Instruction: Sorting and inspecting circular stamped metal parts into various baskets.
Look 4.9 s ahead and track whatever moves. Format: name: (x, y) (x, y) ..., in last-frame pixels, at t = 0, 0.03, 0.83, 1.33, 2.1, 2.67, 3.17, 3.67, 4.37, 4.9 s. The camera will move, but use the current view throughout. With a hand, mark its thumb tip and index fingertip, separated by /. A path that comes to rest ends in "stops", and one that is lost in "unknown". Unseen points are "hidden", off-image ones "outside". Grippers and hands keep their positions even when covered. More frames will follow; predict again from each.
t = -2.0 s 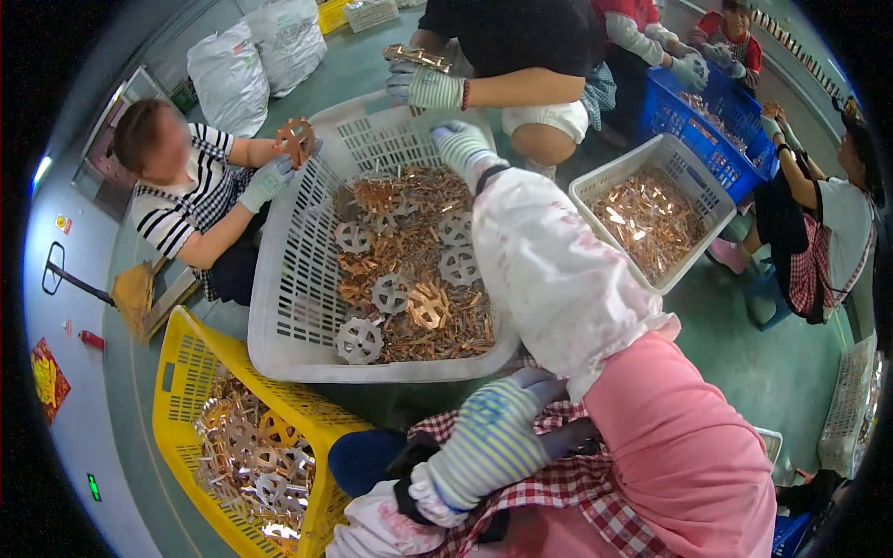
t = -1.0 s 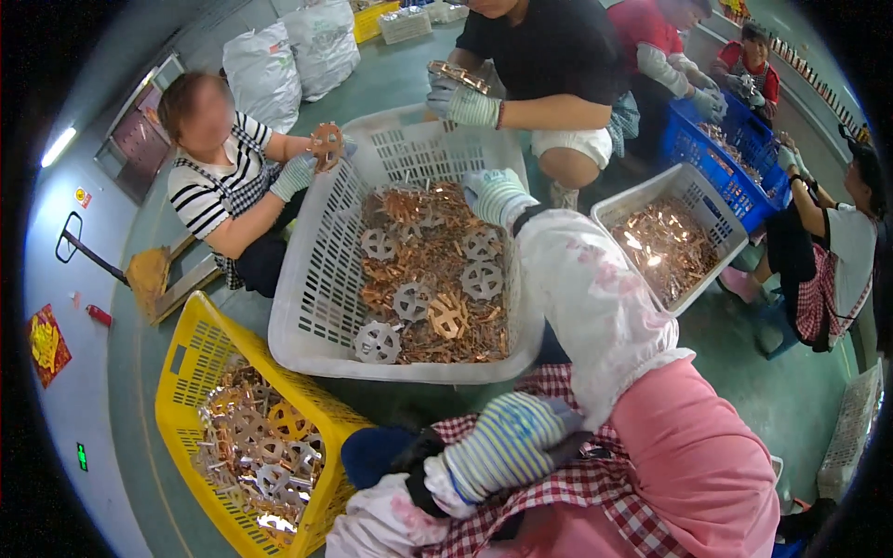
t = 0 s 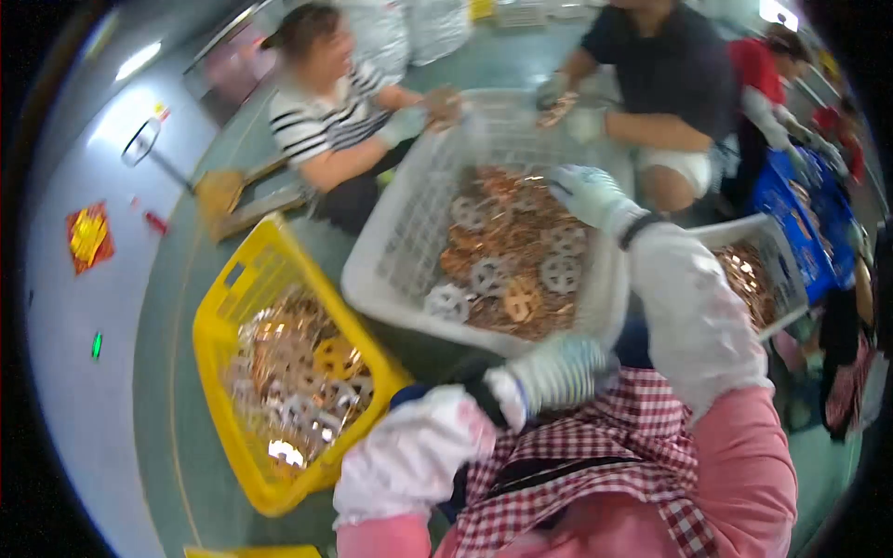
left hand: (604, 389)/(604, 386) (585, 359)/(582, 355) (447, 280)/(448, 262) (443, 278)/(447, 267) (345, 239)/(344, 236) (278, 229)/(286, 226) (357, 256)/(356, 256) (419, 280)/(412, 277) (416, 228)/(429, 222) (427, 242)/(434, 234)
right hand: (555, 180)/(555, 170) (550, 187)/(551, 176) (441, 493)/(434, 459) (433, 483)/(421, 461) (435, 480)/(428, 465) (414, 503)/(405, 489) (413, 448)/(404, 433) (330, 504)/(331, 476) (521, 195)/(522, 192) (521, 301)/(510, 290)

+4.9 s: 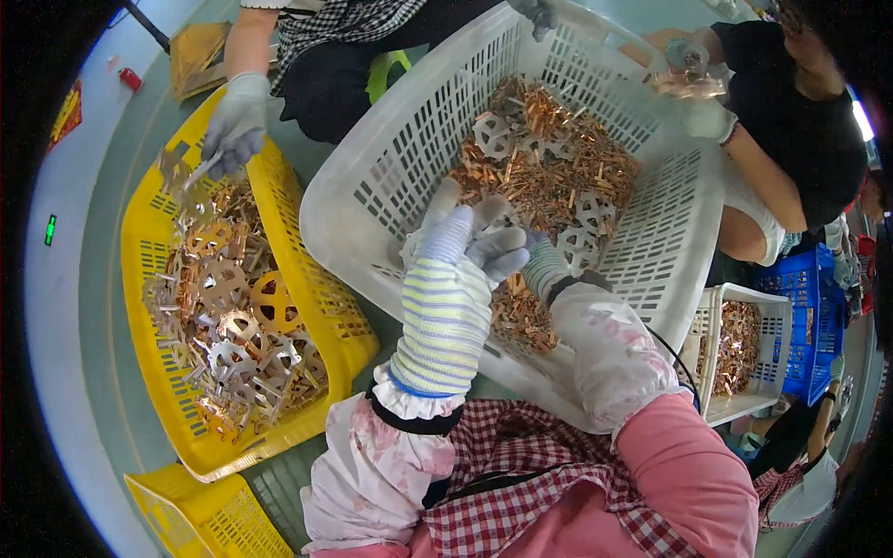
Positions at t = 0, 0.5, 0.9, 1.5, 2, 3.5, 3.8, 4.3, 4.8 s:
copper-colored stamped metal disc: (541, 281) (543, 254) (607, 201) (620, 199) (619, 204) (624, 202) (620, 196) (626, 196) (627, 203)
left hand: (449, 211)/(461, 191) (461, 206)/(471, 187) (534, 223)/(539, 196) (542, 219)/(535, 183) (541, 224)/(543, 186) (537, 222)/(544, 183) (531, 223)/(535, 178) (522, 223)/(529, 181) (515, 217)/(526, 185)
right hand: (517, 259)/(508, 240) (559, 226)/(575, 206) (644, 204)/(643, 189) (653, 212)/(651, 194) (658, 211)/(651, 198) (658, 212)/(650, 192) (667, 212)/(650, 185) (683, 214)/(655, 180) (677, 214)/(652, 190)

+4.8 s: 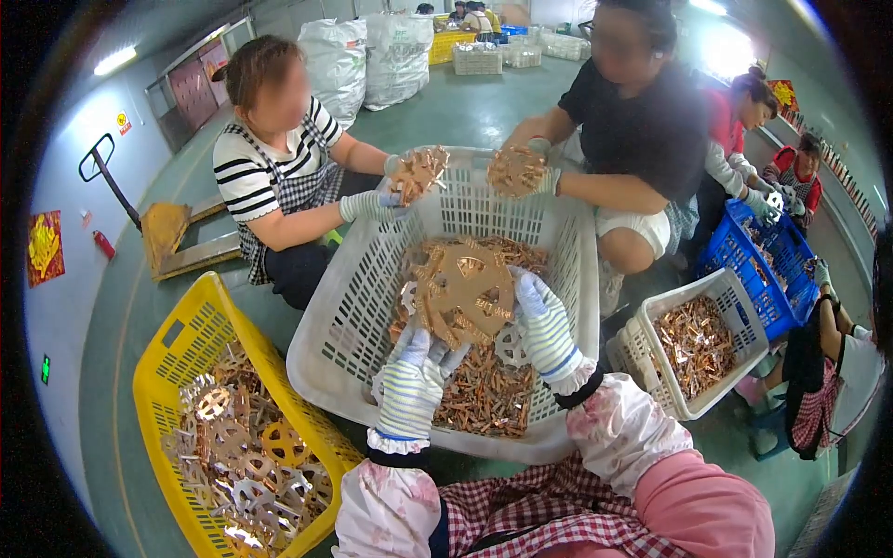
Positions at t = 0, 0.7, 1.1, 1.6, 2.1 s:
left hand: (417, 331)/(423, 310) (418, 326)/(424, 306) (416, 325)/(420, 305) (410, 322)/(416, 305) (402, 325)/(402, 303)
right hand: (521, 279)/(505, 273) (521, 276)/(505, 273) (515, 285)/(502, 270) (520, 288)/(507, 264) (481, 323)/(488, 309)

